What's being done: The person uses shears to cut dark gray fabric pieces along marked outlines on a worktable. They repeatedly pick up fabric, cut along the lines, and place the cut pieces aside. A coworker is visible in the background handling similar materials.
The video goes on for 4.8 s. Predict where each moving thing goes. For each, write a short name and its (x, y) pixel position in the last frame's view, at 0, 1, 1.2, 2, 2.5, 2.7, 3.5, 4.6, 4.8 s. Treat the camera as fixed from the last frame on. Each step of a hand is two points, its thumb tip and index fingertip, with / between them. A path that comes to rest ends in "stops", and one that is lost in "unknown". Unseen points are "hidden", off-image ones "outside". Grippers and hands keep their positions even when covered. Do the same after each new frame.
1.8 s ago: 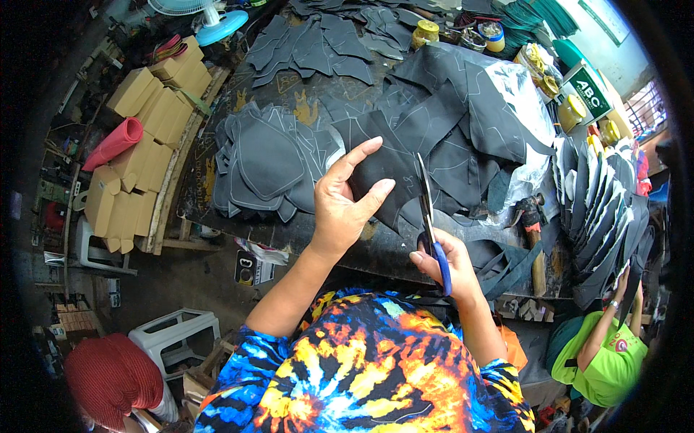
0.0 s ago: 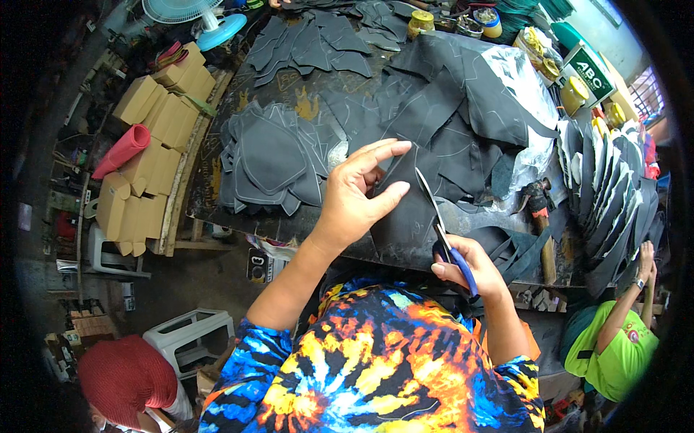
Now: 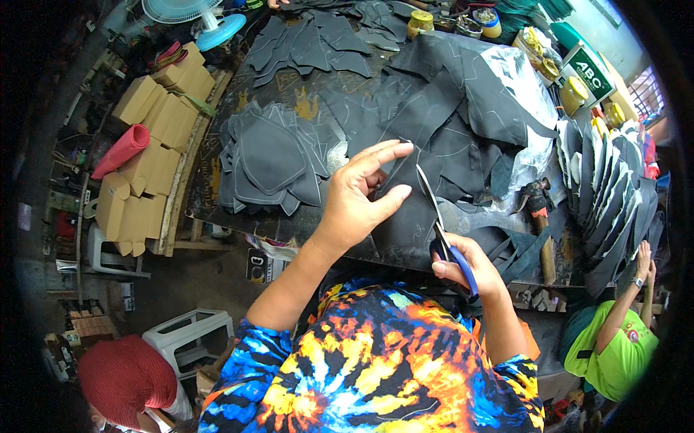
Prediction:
blue-handled shears: (442, 232) (452, 218) (478, 192) (465, 201) (437, 217) (435, 219) (455, 209) (442, 234) (445, 230)
small dark gray fabric piece: (403, 204) (425, 221) (404, 250) (394, 144) (392, 144) (392, 146) (417, 187) (410, 191) (415, 195)
left hand: (403, 193)/(406, 150) (427, 212)/(425, 174) (424, 243)/(430, 226) (420, 179)/(398, 131) (420, 176)/(397, 126) (422, 177)/(399, 128) (421, 193)/(417, 159) (415, 183)/(413, 143) (419, 191)/(417, 149)
right hand: (430, 268)/(441, 263) (431, 249)/(430, 236) (448, 232)/(455, 220) (443, 232)/(443, 229) (415, 247)/(424, 242) (415, 247)/(427, 250) (431, 242)/(440, 239) (423, 268)/(434, 264) (424, 262)/(430, 253)

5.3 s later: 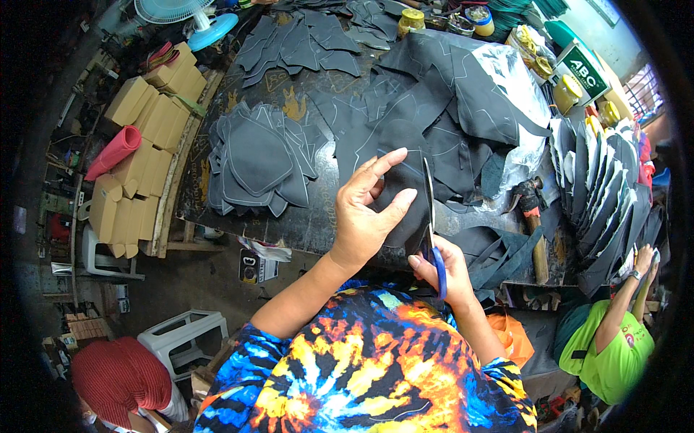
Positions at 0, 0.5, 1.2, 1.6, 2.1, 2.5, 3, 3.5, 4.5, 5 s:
blue-handled shears: (432, 229) (441, 223) (438, 241) (437, 224) (436, 222) (438, 242) (439, 231) (437, 241) (506, 231) (472, 237)
small dark gray fabric piece: (403, 197) (414, 201) (379, 223) (398, 186) (377, 175) (377, 172) (397, 192) (404, 200) (267, 148) (260, 137)
long curved dark gray fabric piece: (399, 128) (399, 128) (399, 128) (399, 128) (399, 128) (399, 128) (399, 128) (399, 128) (399, 128) (386, 138)
left hand: (410, 197)/(401, 156) (417, 210)/(419, 177) (384, 220)/(404, 204) (415, 207)/(423, 199) (410, 184)/(409, 184) (403, 194)/(398, 189) (417, 210)/(415, 203) (424, 215)/(427, 224) (261, 141)/(239, 111) (365, 159)/(354, 120)
right hand: (408, 259)/(416, 258) (415, 255)/(417, 248) (425, 274)/(437, 266) (414, 254)/(426, 257) (414, 253)/(424, 250) (428, 275)/(443, 275) (419, 266)/(425, 261) (414, 263)/(414, 252) (484, 245)/(492, 253) (450, 265)/(461, 266)

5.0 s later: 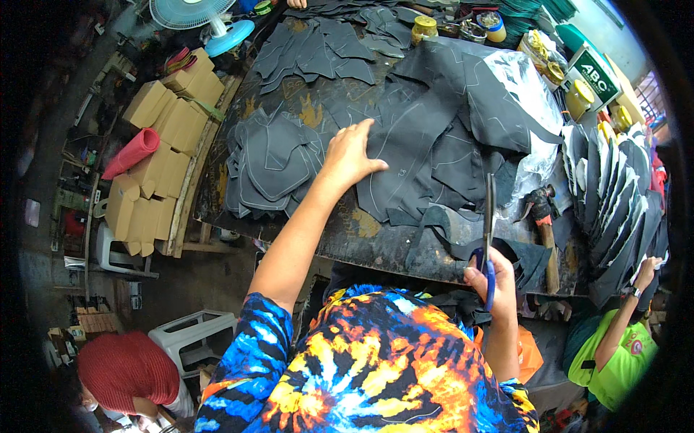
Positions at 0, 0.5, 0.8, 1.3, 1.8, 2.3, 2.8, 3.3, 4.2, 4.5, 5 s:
blue-handled shears: (486, 244) (458, 251) (456, 246) (454, 236) (455, 242) (456, 241) (453, 239) (459, 238) (460, 231) (455, 244) (455, 239)
long curved dark gray fabric piece: (403, 146) (402, 131) (412, 143) (414, 150) (418, 158) (421, 168) (418, 175) (420, 181) (425, 210) (417, 210) (430, 197)
left hand: (383, 165)/(372, 128) (387, 125)/(346, 73) (391, 144)/(371, 99) (395, 154)/(375, 125) (401, 165)/(382, 129) (406, 175)/(387, 135) (402, 178)/(386, 136) (404, 184)/(394, 137) (418, 221)/(403, 162) (413, 196)/(413, 147) (421, 213)/(421, 156)
right hand: (464, 271)/(474, 272) (450, 284)/(447, 277) (449, 285)/(443, 268) (435, 273)/(440, 260) (433, 273)/(444, 273) (434, 269)/(444, 269) (434, 269)/(444, 266) (443, 272)/(443, 266) (443, 260)/(441, 254) (437, 276)/(450, 277) (435, 270)/(446, 272)

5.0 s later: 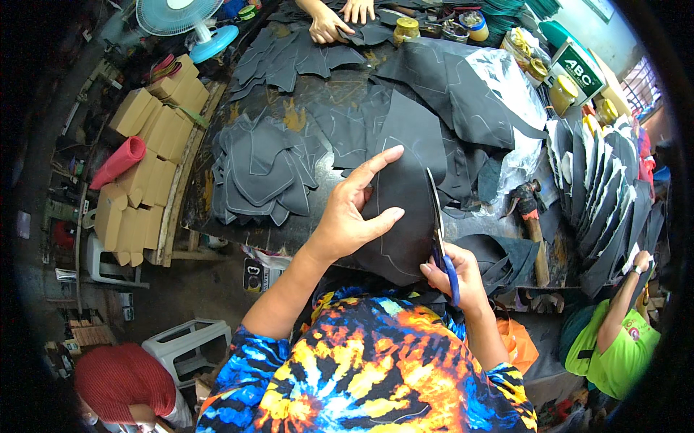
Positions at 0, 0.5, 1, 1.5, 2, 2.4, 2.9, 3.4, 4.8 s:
blue-handled shears: (439, 238) (438, 235) (442, 233) (469, 228) (490, 190) (458, 203) (429, 227) stops
long curved dark gray fabric piece: (406, 195) (414, 196) (408, 221) (382, 236) (431, 205) (398, 169) (391, 162) (387, 164) (384, 153)
left hand: (401, 212)/(399, 155) (403, 225)/(413, 177) (398, 246)/(422, 199) (391, 234)/(416, 218) (422, 222)/(420, 171) (403, 192)/(385, 145) (403, 186)/(386, 133) (401, 190)/(383, 135) (398, 193)/(383, 129)
right hand: (419, 269)/(432, 271) (418, 266)/(430, 267) (425, 266)/(434, 263) (447, 256)/(460, 258) (454, 204)/(459, 198) (425, 229)/(433, 226) (411, 266)/(421, 253) (410, 261)/(424, 264) (412, 268)/(423, 260)

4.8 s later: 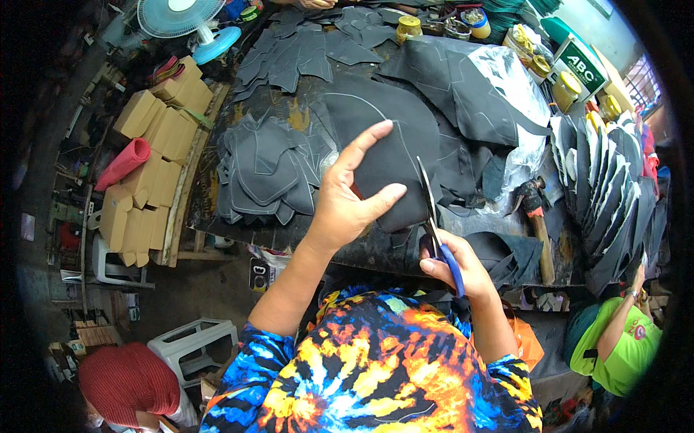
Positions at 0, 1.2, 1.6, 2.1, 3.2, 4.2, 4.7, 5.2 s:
blue-handled shears: (434, 227) (437, 229) (438, 224) (441, 233) (503, 222) (509, 223) (480, 182) (489, 175)
long curved dark gray fabric piece: (388, 152) (399, 185) (402, 196) (400, 209) (261, 152) stops
dark gray fabric piece with blue marks: (407, 136) (407, 136) (407, 136) (407, 136) (407, 136) (379, 139) (350, 103) (441, 158)
left hand: (402, 191)/(387, 127) (409, 201)/(399, 150) (406, 202)/(402, 158) (409, 222)/(411, 173) (261, 133)/(248, 94) (384, 147)/(364, 130) (370, 136)/(369, 117) (407, 193)/(400, 142)
right hand: (418, 266)/(428, 258) (414, 260)/(421, 258) (417, 261)/(424, 251) (424, 265)/(435, 264) (479, 240)/(485, 242) (484, 239)/(487, 242) (454, 206)/(461, 201) (458, 187)/(463, 181)

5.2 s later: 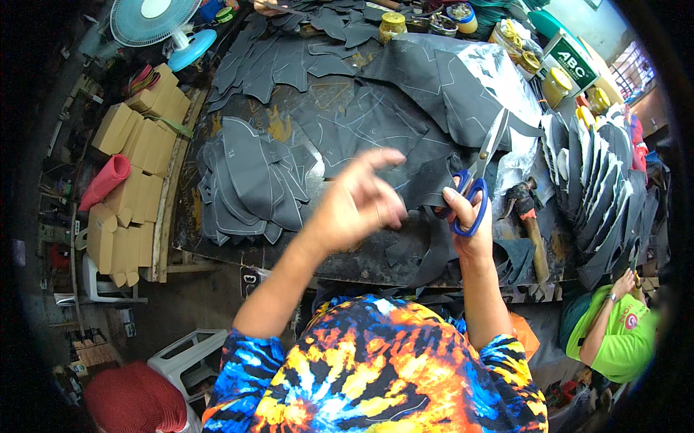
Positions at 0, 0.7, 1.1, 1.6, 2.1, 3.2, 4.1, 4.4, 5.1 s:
blue-handled shears: (478, 176) (446, 223) (429, 210) (442, 205) (444, 222) (447, 214) (441, 222) (439, 223) (437, 243)
dark gray fabric piece with blue marks: (432, 184) (379, 132) (387, 132) (391, 143) (395, 151) (410, 169) (397, 171) (392, 173) (380, 182)
left hand: (395, 201)/(386, 146) (393, 161)/(368, 118) (405, 170)/(379, 125) (416, 180)/(397, 131) (406, 165)/(391, 119) (412, 185)/(397, 138) (406, 177)/(394, 125) (406, 183)/(390, 124) (390, 199)/(389, 131)
right hand: (447, 191)/(452, 182) (428, 253)/(427, 245) (400, 237)/(410, 230) (410, 230)/(421, 229) (419, 255)/(431, 251) (421, 249)/(425, 241) (421, 260)/(426, 248) (417, 255)/(431, 257) (433, 285)/(434, 269)

